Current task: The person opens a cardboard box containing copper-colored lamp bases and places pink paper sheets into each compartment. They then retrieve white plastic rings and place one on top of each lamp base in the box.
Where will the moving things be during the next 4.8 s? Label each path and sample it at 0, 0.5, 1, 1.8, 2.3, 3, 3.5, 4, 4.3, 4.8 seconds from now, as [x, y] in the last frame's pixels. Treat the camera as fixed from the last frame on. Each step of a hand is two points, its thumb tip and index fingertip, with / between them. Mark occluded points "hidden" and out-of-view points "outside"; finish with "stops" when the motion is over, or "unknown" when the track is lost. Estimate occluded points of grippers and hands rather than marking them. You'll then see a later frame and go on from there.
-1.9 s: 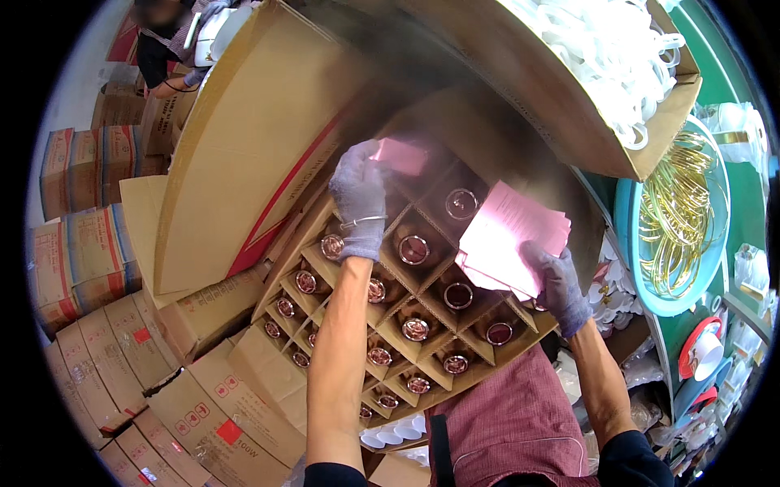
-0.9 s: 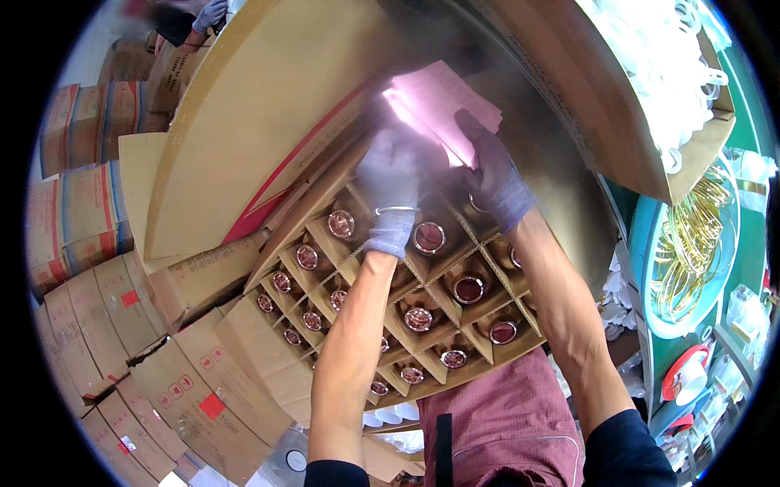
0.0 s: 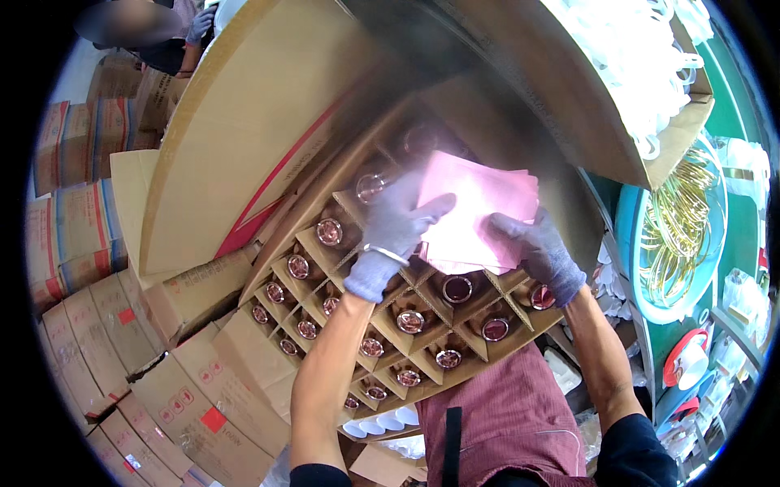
stack of pink paper sheets: [478, 214] [499, 211] [470, 206] [369, 163] [480, 222] [440, 271] [459, 298] [406, 308] [430, 318] [419, 327]
pink paper sheet: hidden [408, 246] [372, 219] [371, 197] [371, 184] hidden hidden hidden hidden hidden
pink paper sheet: hidden hidden hidden hidden hidden hidden [359, 317] [334, 285] [336, 226] hidden
left hand: [456, 199]/[441, 191] [380, 249]/[398, 235] [353, 224]/[357, 205] [342, 205]/[343, 193] [369, 187]/[365, 173] [411, 259]/[400, 243] [338, 320]/[350, 309] [317, 289]/[320, 268] [330, 227]/[322, 205] [386, 312]/[374, 291]
right hand: [497, 226]/[494, 210] [513, 235]/[498, 214] [493, 224]/[491, 207] [394, 200]/[388, 169] [499, 244]/[488, 229] [458, 273]/[454, 262] [470, 311]/[456, 294] [422, 330]/[428, 316] [445, 331]/[446, 315] [432, 335]/[432, 321]

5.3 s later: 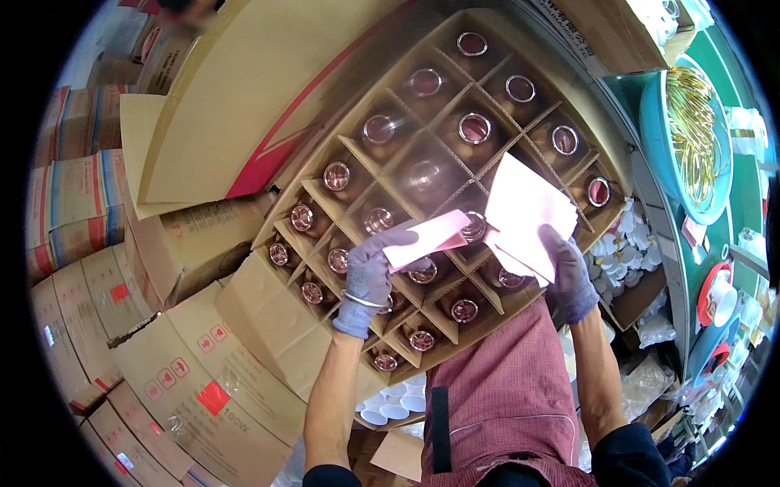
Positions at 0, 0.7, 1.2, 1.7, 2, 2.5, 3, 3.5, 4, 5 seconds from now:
stack of pink paper sheets: [528, 220] [520, 228] [531, 248] [521, 273] [521, 295] [547, 278] [539, 284] [560, 303] [534, 325] [585, 266]
pink paper sheet: [427, 239] [415, 187] hidden hidden hidden hidden hidden hidden hidden hidden
pink paper sheet: hidden hidden hidden [461, 274] [456, 296] [448, 245] hidden hidden hidden hidden
pink paper sheet: hidden hidden hidden hidden hidden hidden hidden [488, 296] [484, 319] [521, 281]
left hand: [400, 246]/[413, 234] [395, 194]/[399, 181] [454, 222]/[437, 194] [430, 279]/[436, 258] [438, 293]/[452, 280] [431, 259]/[434, 244] [482, 261]/[470, 240] [454, 300]/[463, 282] [485, 316]/[491, 299] [515, 296]/[512, 263]
right hand: [545, 240]/[534, 223] [531, 258]/[532, 237] [549, 256]/[544, 246] [539, 274]/[535, 261] [544, 294]/[536, 275] [564, 286]/[562, 274] [556, 292]/[553, 281] [571, 305]/[567, 291] [550, 329]/[545, 310] [601, 286]/[590, 271]

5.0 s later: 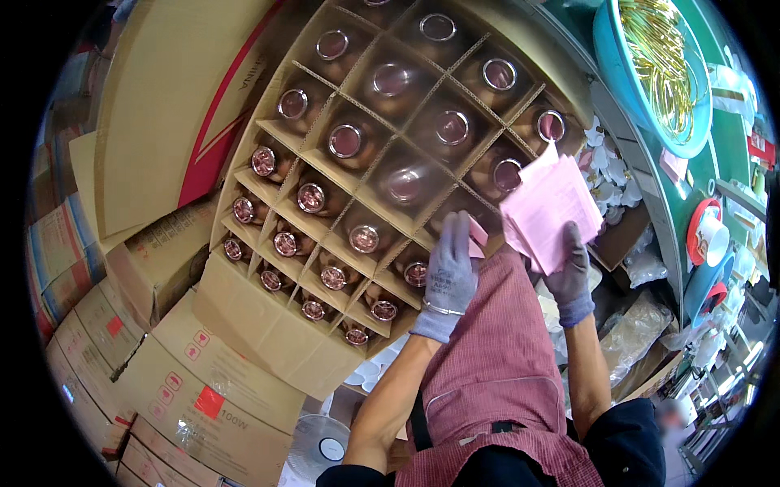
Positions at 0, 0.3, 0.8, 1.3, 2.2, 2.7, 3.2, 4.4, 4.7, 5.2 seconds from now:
stack of pink paper sheets: [550, 211] [548, 230] [497, 295] [479, 304] [424, 273] [502, 270] [448, 282] [487, 231] [438, 291] [468, 249]
pink paper sheet: hidden hidden [469, 258] [404, 292] hidden hidden hidden hidden hidden hidden
pink paper sheet: hidden hidden hidden hidden hidden hidden hidden [392, 287] [377, 284] [355, 265]
left hand: [472, 252]/[460, 218] [476, 244]/[461, 230] [447, 280]/[457, 273] [386, 301]/[388, 292] [431, 300]/[411, 276] [440, 288]/[420, 270] [422, 287]/[413, 291] [364, 291]/[366, 288] [373, 299]/[370, 282] [340, 293]/[346, 279]
right hand: [571, 232]/[558, 216] [569, 246]/[554, 232] [510, 301]/[503, 280] [491, 298]/[483, 275] [443, 270]/[429, 265] [519, 271]/[509, 254] [461, 282]/[456, 266] [503, 238]/[482, 225] [445, 293]/[437, 268] [481, 254]/[471, 229]

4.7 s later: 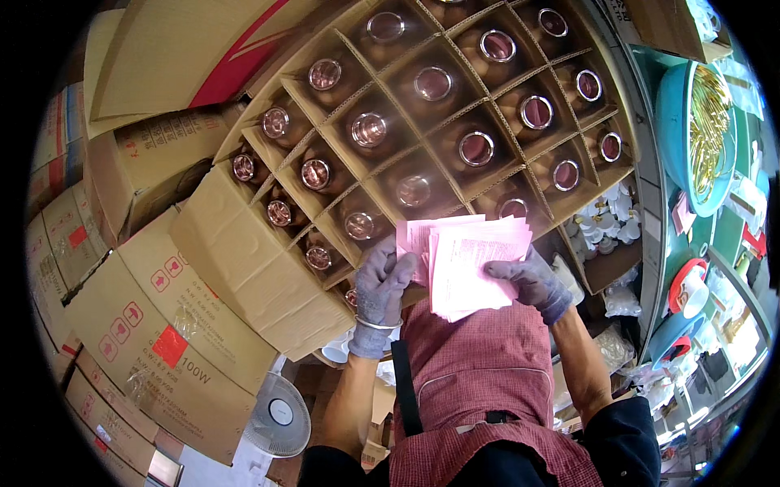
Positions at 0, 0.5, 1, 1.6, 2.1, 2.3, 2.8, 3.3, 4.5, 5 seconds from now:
stack of pink paper sheets: [478, 265] [520, 230] [442, 193] [491, 204] [514, 187] [493, 202] [485, 163] [482, 172] [460, 155] [454, 120]
pink paper sheet: [418, 243] [394, 218] hidden hidden hidden hidden hidden hidden hidden hidden
pink paper sheet: hidden hidden hidden hidden [414, 202] [414, 218] [360, 151] hidden hidden hidden
pink paper sheet: hidden hidden hidden hidden hidden hidden hidden hidden [380, 186] [319, 101]
left hand: [413, 259]/[407, 239] [369, 245]/[378, 230] [416, 213]/[400, 184] [433, 205]/[416, 192] [384, 211]/[399, 196] [392, 216]/[410, 202] [343, 166]/[345, 147] [368, 141]/[369, 133] [358, 184]/[371, 164] [289, 114]/[292, 98]
right hand: [488, 268]/[478, 242] [535, 237]/[525, 212] [465, 203]/[444, 194] [501, 212]/[498, 193] [540, 194]/[527, 181] [510, 205]/[497, 188] [494, 176]/[493, 166] [493, 183]/[491, 170] [476, 173]/[463, 152] [466, 135]/[463, 122]

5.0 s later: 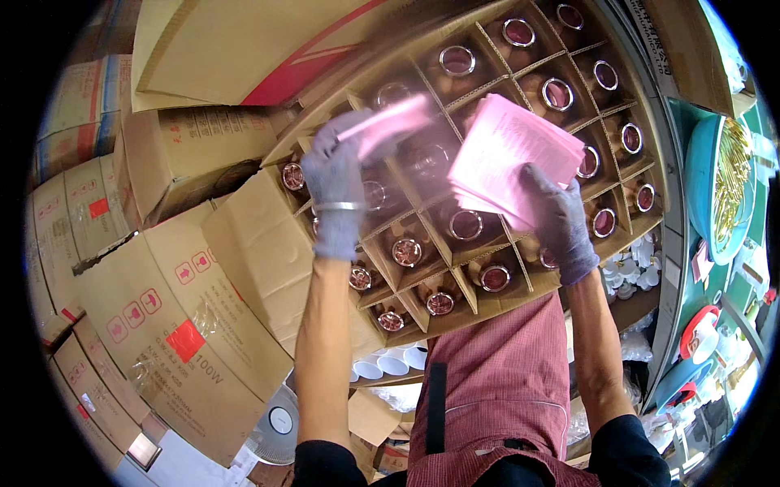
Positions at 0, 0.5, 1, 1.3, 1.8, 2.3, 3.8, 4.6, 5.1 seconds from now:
stack of pink paper sheets: [514, 162] [507, 185] [476, 187] [501, 169] [434, 202] [457, 155] [432, 177] [440, 212] [476, 182]
pink paper sheet: [389, 123] [400, 98] hidden hidden hidden hidden hidden hidden hidden
pink paper sheet: hidden hidden hidden [402, 203] [353, 236] [325, 168] hidden hidden hidden
left hand: [357, 131]/[361, 115] [409, 103]/[382, 68] [440, 181]/[424, 181] [366, 213]/[379, 195] [332, 245]/[351, 199] [295, 178]/[300, 163] [396, 176]/[375, 172] [368, 274]/[375, 242] [381, 198]/[364, 177]
right hand: [524, 178]/[521, 165] [521, 191]/[514, 183] [490, 197]/[486, 183] [513, 196]/[507, 177] [446, 202]/[438, 194] [470, 188]/[464, 169] [446, 181]/[445, 177] [445, 209]/[436, 197] [495, 198]/[487, 183]

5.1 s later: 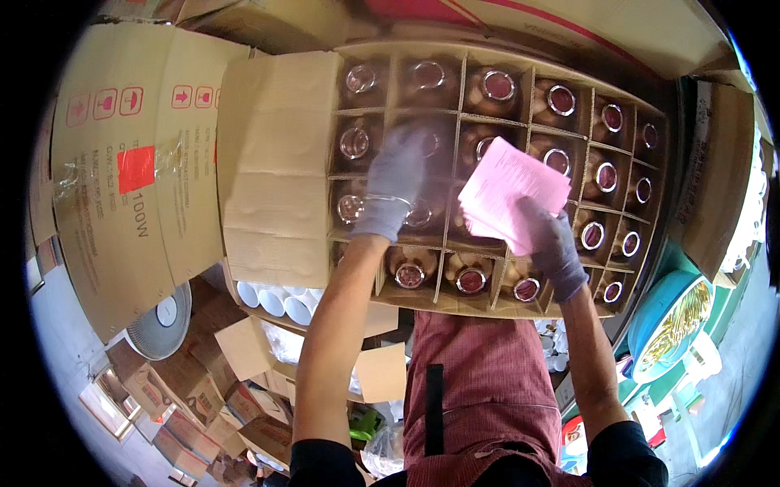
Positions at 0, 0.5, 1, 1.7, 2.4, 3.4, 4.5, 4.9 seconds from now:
stack of pink paper sheets: [512, 195] [490, 207] [499, 222] [511, 240] [468, 263] [494, 282] [481, 267] [418, 300]
pink paper sheet: hidden hidden hidden hidden hidden hidden [385, 296] [362, 320]
left hand: [425, 153]/[422, 126] [460, 200]/[441, 196] [376, 222]/[389, 214] [408, 228]/[415, 208] [428, 261]/[420, 256] [393, 304]/[390, 284] [364, 312]/[369, 297] [345, 323]/[363, 298]
right hand: [520, 217]/[519, 202] [500, 211]/[494, 205] [515, 227]/[497, 222] [520, 256]/[519, 247] [485, 269]/[482, 250] [504, 293]/[503, 282] [489, 271]/[481, 264] [430, 297]/[426, 284]

